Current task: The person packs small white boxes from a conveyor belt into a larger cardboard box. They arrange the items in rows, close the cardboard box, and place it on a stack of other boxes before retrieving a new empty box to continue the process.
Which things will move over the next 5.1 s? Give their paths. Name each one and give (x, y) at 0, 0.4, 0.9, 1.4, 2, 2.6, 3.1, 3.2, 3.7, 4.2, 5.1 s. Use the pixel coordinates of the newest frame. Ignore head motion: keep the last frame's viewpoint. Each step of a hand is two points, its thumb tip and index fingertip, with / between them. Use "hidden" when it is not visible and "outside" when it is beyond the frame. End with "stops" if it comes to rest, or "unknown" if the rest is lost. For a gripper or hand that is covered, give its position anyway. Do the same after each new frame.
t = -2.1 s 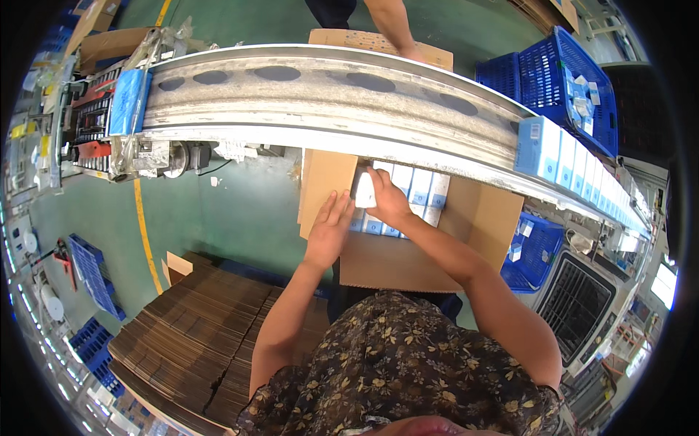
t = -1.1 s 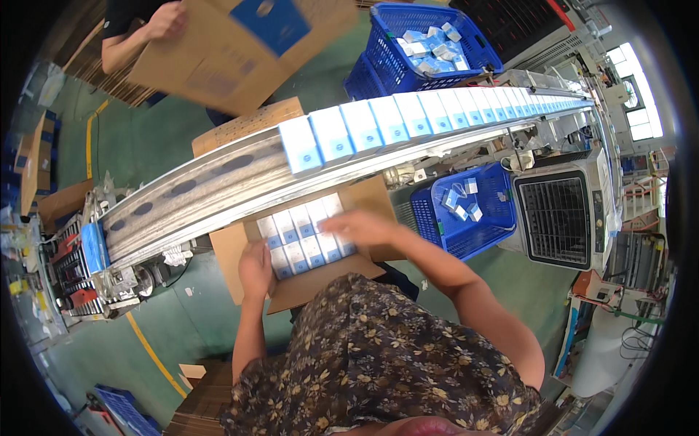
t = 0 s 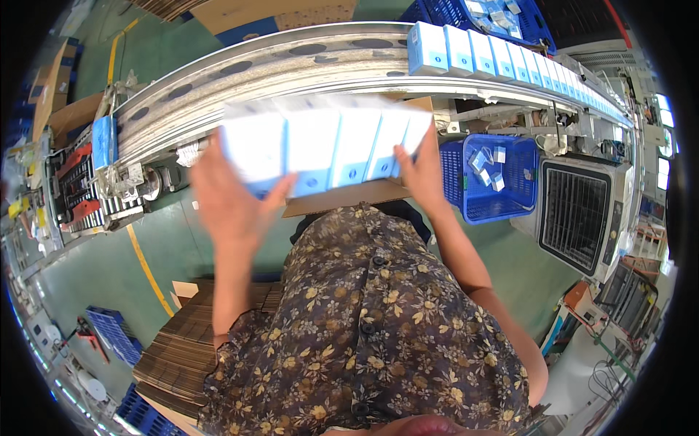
row of five white and blue boxes: (333, 147) (338, 171) (332, 173) (337, 173) (337, 173) (337, 173) (337, 173) (337, 173) (337, 173) hidden hidden
row of five white and blue boxes: (478, 53) (478, 53) (442, 36) (343, 44) (334, 133) (329, 137) stops
row of five white and blue boxes: hidden hidden (494, 53) (494, 53) (494, 53) (494, 53) (424, 48) (415, 49) (330, 42) (339, 180) (338, 176)
row of five white and blue boxes: hidden hidden hidden hidden hidden hidden (545, 62) (545, 62) (545, 62) (545, 62) (401, 42)
left hand: (288, 176)/(214, 132) (309, 198)/(299, 194) (354, 179)/(351, 153) (300, 56)/(263, 59) (304, 181)/(272, 156) (321, 161)/(315, 139) (337, 69)/(324, 47) (325, 59)/(308, 46) (276, 63)/(238, 65) (296, 205)/(287, 202) (330, 58)/(296, 48)
right hand: (391, 151)/(422, 121) (433, 143)/(436, 134) (476, 67)/(484, 56) (382, 46)/(410, 33) (382, 168)/(403, 139) (343, 152)/(343, 131) (475, 60)/(486, 49) (457, 52)/(478, 42) (387, 42)/(421, 15) (389, 188)/(395, 178) (437, 44)/(457, 43)

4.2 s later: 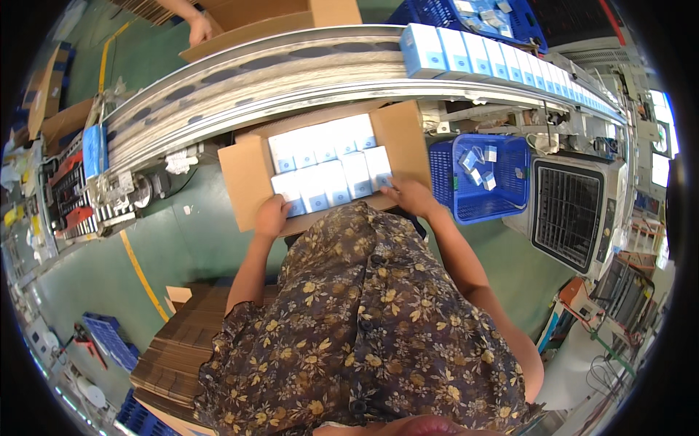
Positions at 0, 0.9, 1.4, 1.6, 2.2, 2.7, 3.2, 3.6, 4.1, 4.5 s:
brown cardboard box: (328, 169) (328, 169) (328, 169) (328, 169) (331, 165) (321, 160) (310, 166) (260, 190) (151, 274) (73, 260)
row of five white and blue boxes: (473, 53) (408, 38) (329, 89) (320, 143) (325, 139) (325, 139) hidden hidden hidden hidden
left hand: (290, 207)/(281, 205) (327, 61)/(293, 50) (278, 144)/(213, 131) (285, 172)/(264, 165) (249, 167)/(236, 163) (314, 152)/(301, 129) (283, 180)/(258, 169) (210, 191)/(206, 198) (142, 284)/(151, 290) (72, 262)/(77, 270)
right hand: (383, 191)/(389, 181) (433, 48)/(452, 47) (432, 114)/(480, 95) (368, 157)/(392, 126) (390, 144)/(394, 136) (359, 185)/(368, 146) (340, 179)/(365, 143) (330, 147)/(334, 147) (187, 203)/(197, 206) (113, 185)/(112, 193)

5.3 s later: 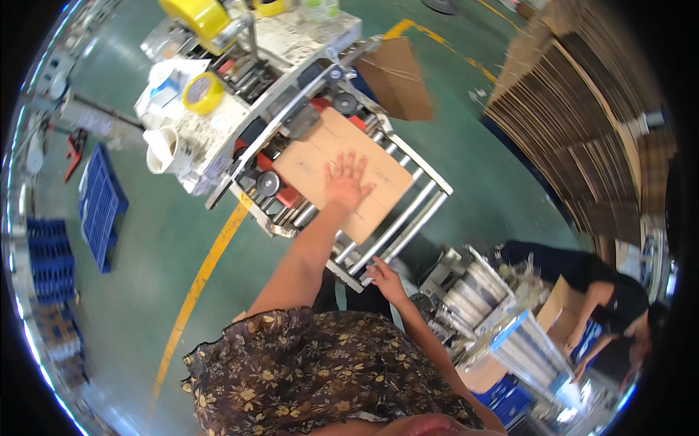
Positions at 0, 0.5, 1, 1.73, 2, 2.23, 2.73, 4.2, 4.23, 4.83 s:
brown cardboard box: (341, 172) (336, 186) hidden hidden hidden hidden hidden hidden hidden hidden
left hand: (372, 184)/(363, 156) (347, 294)/(359, 284) (381, 284)/(388, 277) (397, 329)/(399, 323) (410, 339)/(408, 334) (447, 390)/(446, 386) outside outside outside outside
right hand: (372, 270)/(372, 258) (412, 349)/(435, 338) outside outside outside unknown

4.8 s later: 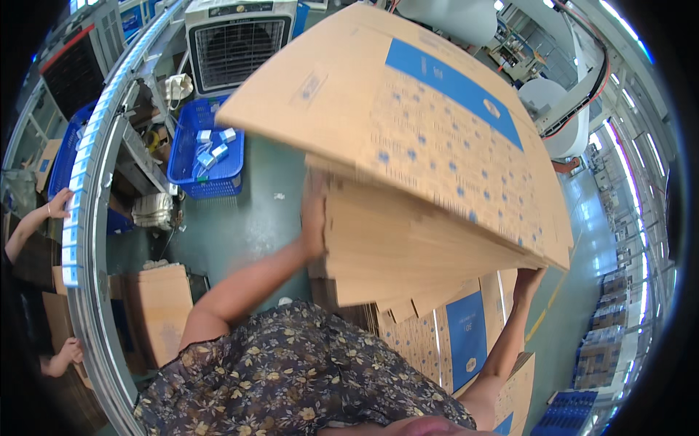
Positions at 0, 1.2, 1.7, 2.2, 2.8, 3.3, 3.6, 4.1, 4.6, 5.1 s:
brown cardboard box: (421, 125) (418, 157) (242, 48) (100, 252) (108, 277) (119, 281) (112, 280) (137, 305) (129, 330) (137, 312)
stack of flattened cardboard boxes: (399, 234) (352, 194) (352, 194) (352, 194) hidden hidden hidden hidden hidden hidden
left hand: (337, 203)/(354, 189) (280, 289)/(289, 281) (158, 277)/(158, 269) (111, 322)/(101, 306) (115, 322)/(118, 327) (130, 258)/(115, 244) (121, 256)/(115, 246) (143, 317)/(126, 320) (175, 396)/(177, 386) (154, 353)/(149, 358)
right hand: (550, 263)/(541, 246) (472, 353)/(541, 273) (205, 218)/(140, 163) (93, 185)/(87, 176) (116, 242)/(105, 215) (144, 259)/(134, 256) (135, 249)/(133, 238) (141, 247)/(150, 244) (119, 295)/(124, 297) (149, 278)/(141, 275)

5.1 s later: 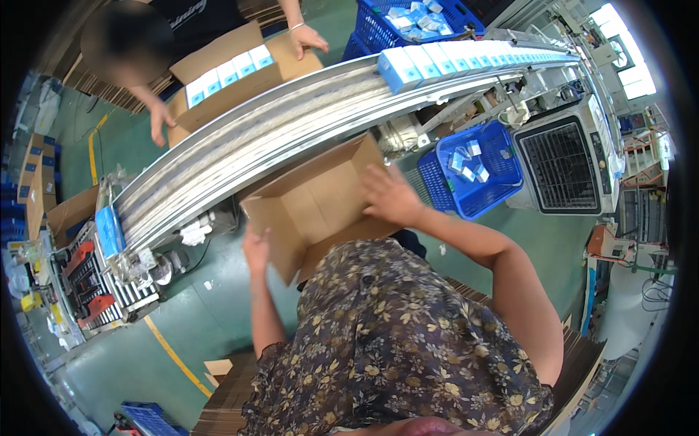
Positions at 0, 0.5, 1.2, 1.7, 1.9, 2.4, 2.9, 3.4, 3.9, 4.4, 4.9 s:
brown cardboard box: (319, 209) (337, 189) (339, 195) (339, 195) (339, 195) (340, 188) (339, 195) stops
row of five white and blue boxes: (435, 60) (435, 60) (344, 81) (329, 200) (343, 211) stops
row of five white and blue boxes: hidden (473, 56) (473, 56) (473, 56) (473, 56) (473, 56) (403, 78) (327, 87) (324, 180) stops
left hand: (270, 229)/(257, 217) (261, 217)/(251, 222) (316, 101)/(275, 105) (305, 230)/(253, 212) (332, 244)/(322, 242) (312, 248)/(309, 250) (349, 107)/(340, 97) (294, 109)/(238, 111) (324, 239)/(307, 215) (323, 211)/(319, 184) (328, 206)/(321, 199)
right hand: (369, 217)/(363, 197) (402, 146)/(401, 137) (378, 81)/(388, 64) (387, 179)/(398, 153) (397, 190)/(403, 176) (418, 162)/(413, 156) (427, 59)/(448, 49) (384, 73)/(402, 50) (385, 216)/(379, 190) (338, 194)/(332, 173) (429, 92)/(426, 82)

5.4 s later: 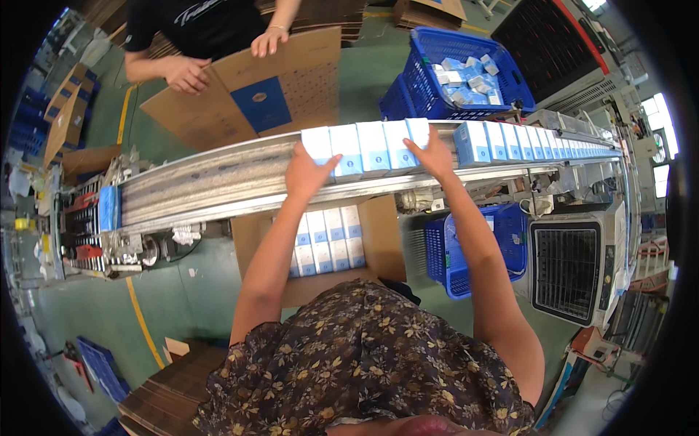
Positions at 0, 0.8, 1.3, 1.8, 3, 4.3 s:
row of five white and blue boxes: (369, 147) (319, 260) stops
row of five white and blue boxes: (507, 142) (507, 142) (507, 142) (430, 136) (316, 232) (316, 230)
row of five white and blue boxes: hidden hidden (543, 136) (543, 136) (543, 136) (339, 154)
left hand: (333, 157)/(303, 146) (301, 295)/(297, 287) (294, 275)/(289, 268) (346, 181)/(336, 175) (306, 261)/(295, 233) (302, 157)/(263, 143)
right hand: (409, 140)/(431, 125) (382, 265)/(388, 251) (469, 179)/(469, 173) (452, 136)/(472, 135) (330, 242)/(332, 223) (385, 145)/(409, 125)

